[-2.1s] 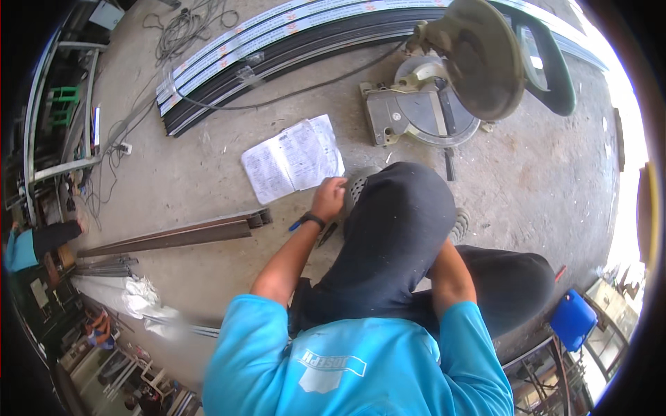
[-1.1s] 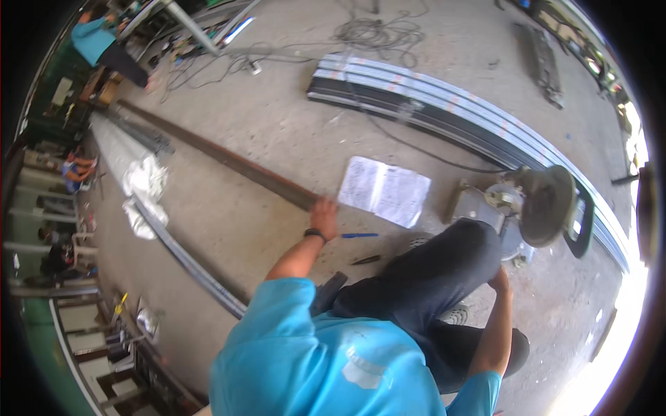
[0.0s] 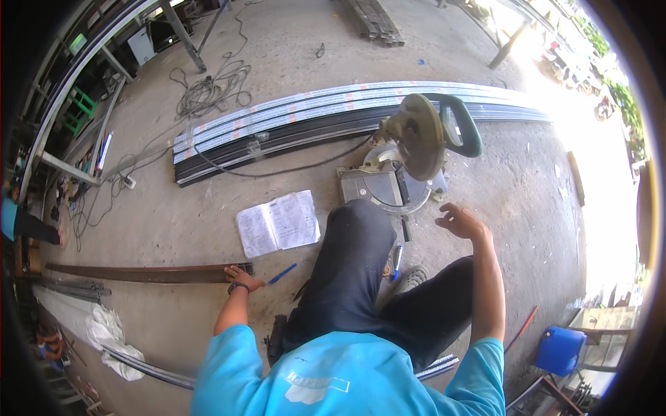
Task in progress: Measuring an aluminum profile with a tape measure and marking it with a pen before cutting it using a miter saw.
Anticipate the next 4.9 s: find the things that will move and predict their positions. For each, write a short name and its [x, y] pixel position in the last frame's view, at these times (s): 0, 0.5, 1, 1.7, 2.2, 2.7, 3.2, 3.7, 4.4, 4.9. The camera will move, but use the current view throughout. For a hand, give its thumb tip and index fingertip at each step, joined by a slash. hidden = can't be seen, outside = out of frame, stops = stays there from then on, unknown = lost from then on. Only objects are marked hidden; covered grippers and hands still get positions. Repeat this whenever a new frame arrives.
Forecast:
bundle of profiles with white printed film: [328, 101] [328, 101] [328, 101] [328, 101] [328, 101] [328, 101] [328, 101] [328, 101] [328, 101] [350, 102]
left hand: [266, 285]/[231, 265] [261, 283]/[231, 265] [258, 283]/[232, 260] [263, 285]/[233, 265] [275, 213]/[270, 203] [296, 149]/[296, 141] [294, 148]/[296, 143] [295, 149]/[294, 143] [293, 149]/[292, 129] [292, 129]/[289, 111]
right hand: [439, 222]/[445, 210] [434, 222]/[440, 210] [433, 221]/[437, 212] [431, 222]/[436, 210] [469, 158]/[486, 144] [473, 127]/[478, 117] [474, 130]/[479, 120] [477, 139]/[483, 128] stops

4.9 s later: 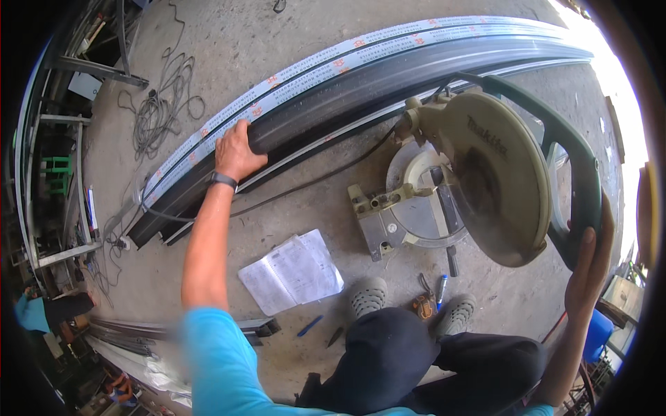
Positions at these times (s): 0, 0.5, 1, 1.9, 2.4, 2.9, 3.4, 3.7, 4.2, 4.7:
long dark aluminum profile: hidden hidden hidden [282, 153] [292, 138] [289, 96] hidden hidden [471, 361] [477, 262]
bundle of profiles with white printed film: [343, 68] [306, 81] [322, 80] [328, 56] stops
left hand: [263, 153]/[249, 125] [344, 120]/[330, 77] [389, 113]/[373, 82] [226, 222]/[197, 217] [211, 196]/[209, 200] [147, 174]/[150, 168] [60, 282]/[54, 271] unknown
right hand: [593, 230]/[602, 194] [599, 222]/[600, 187] [587, 210]/[592, 175] [582, 194]/[592, 163] [585, 178]/[592, 157] [585, 183]/[589, 159] [581, 177]/[586, 150] [592, 203]/[602, 170] [554, 287]/[540, 272] [495, 297]/[483, 288]

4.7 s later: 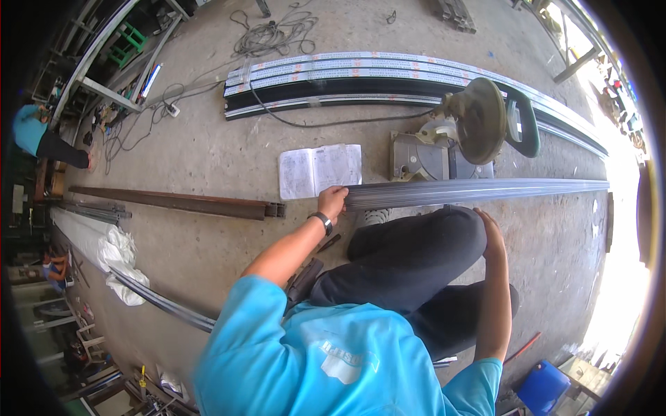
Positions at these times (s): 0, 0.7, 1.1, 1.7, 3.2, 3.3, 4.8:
long dark aluminum profile: [468, 190] [469, 177] [491, 180] [481, 186] [429, 176] [427, 175] [404, 206]
black aluminum profile with white edge strip: [395, 98] [395, 98] [395, 98] [395, 98] [395, 98] [395, 98] [376, 110]
left hand: [347, 192]/[349, 193] [354, 178]/[334, 169] [355, 201]/[349, 179] [353, 214]/[361, 184] [296, 156]/[300, 137] [304, 156]/[307, 137] [342, 96]/[342, 88]
right hand: [480, 211]/[471, 212] [491, 232]/[493, 229] [485, 189]/[484, 204] [460, 185]/[450, 189] [473, 184]/[469, 191] [484, 187]/[479, 193] [516, 135]/[539, 133]

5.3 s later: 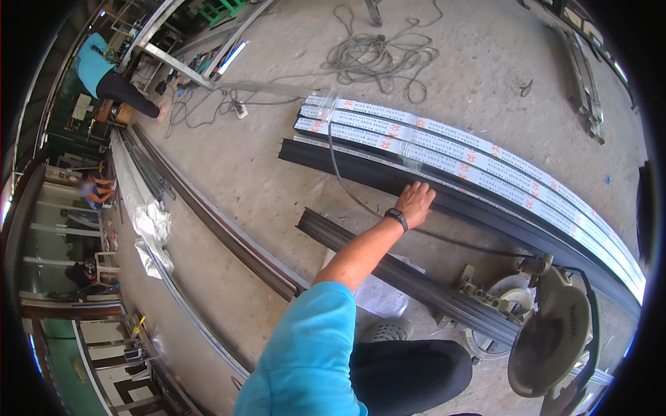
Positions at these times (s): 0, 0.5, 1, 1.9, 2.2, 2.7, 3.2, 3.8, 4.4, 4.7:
long dark aluminum profile: [442, 296] [442, 296] [442, 296] [442, 296] [464, 295] [474, 295] [462, 329] stops
black aluminum profile with white edge strip: [463, 208] [462, 219] [485, 219] stops
tape measure with yellow blade: [422, 379] [422, 379] [422, 379] [422, 379] [422, 379] hidden hidden hidden outside outside
white marker with blue cap: hidden hidden hidden [437, 380] [437, 380] [437, 380] [440, 380] [445, 382] outside hidden
left hand: [430, 209]/[430, 199] [439, 190]/[424, 166] [423, 143]/[414, 149] [438, 296]/[454, 268] [418, 298]/[439, 277] [372, 277]/[385, 261] [346, 328]/[350, 319] [377, 332]/[378, 329] outside outside
right hand: [561, 381]/[581, 376] [575, 387]/[582, 386] [572, 393]/[581, 384] [578, 385]/[586, 378] [585, 378]/[593, 370] outside [424, 363]/[439, 362] [425, 363]/[443, 365] [443, 410]/[468, 401] outside

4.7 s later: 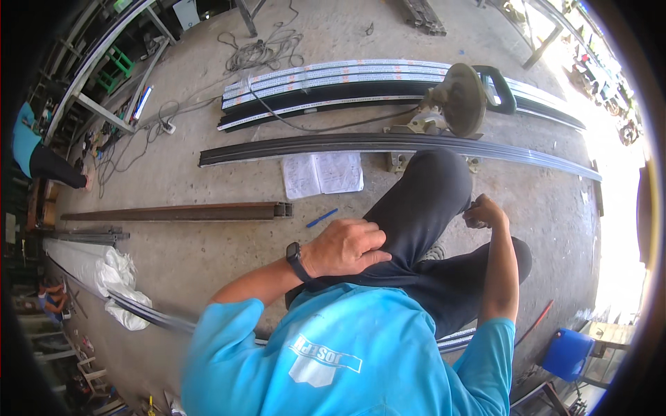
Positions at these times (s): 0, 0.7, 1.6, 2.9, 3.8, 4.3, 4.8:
tape measure with yellow blade: [475, 216] [521, 193] [454, 109] [507, 173] [411, 99] [440, 160] [421, 164]
black pen: [342, 231] [342, 231] [342, 231] [347, 227] [397, 92] [255, 121] [352, 134]
left hand: [387, 256]/[368, 247] [461, 119]/[464, 105] [462, 111]/[451, 105] [333, 242]/[332, 240] [423, 110]/[421, 107] [261, 129]/[245, 130] [337, 152]/[341, 142]
right hand: [466, 219]/[476, 207] [514, 191]/[524, 175] [436, 133]/[449, 110] [525, 183]/[512, 181] [418, 119]/[423, 95] [436, 171]/[436, 164] [419, 171]/[415, 157]

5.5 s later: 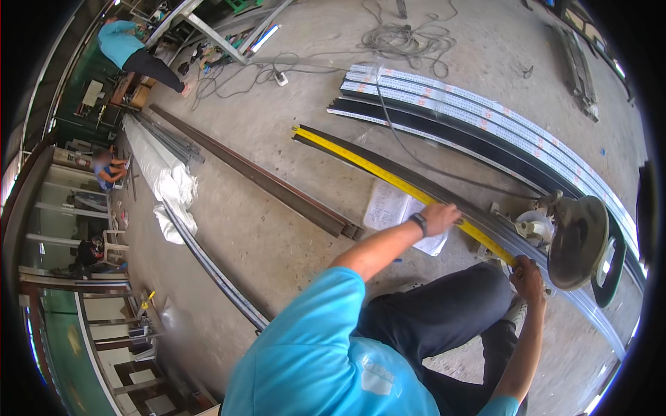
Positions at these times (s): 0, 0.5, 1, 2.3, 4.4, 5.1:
tape measure with yellow blade: [519, 266] [515, 262] [515, 255] [507, 256] [507, 263] [498, 256]
black pen: [456, 219] [461, 221] hidden [441, 228] [415, 208] hidden
left hand: [451, 221]/[457, 214] [457, 227]/[462, 215] [452, 210]/[459, 198] [445, 229]/[454, 217] [413, 224]/[415, 195] [435, 222]/[452, 197]
right hand: [516, 276]/[518, 262] [512, 270]/[515, 255] [511, 264]/[515, 247] [507, 259]/[508, 247] [503, 270]/[505, 259] [495, 261]/[498, 247]

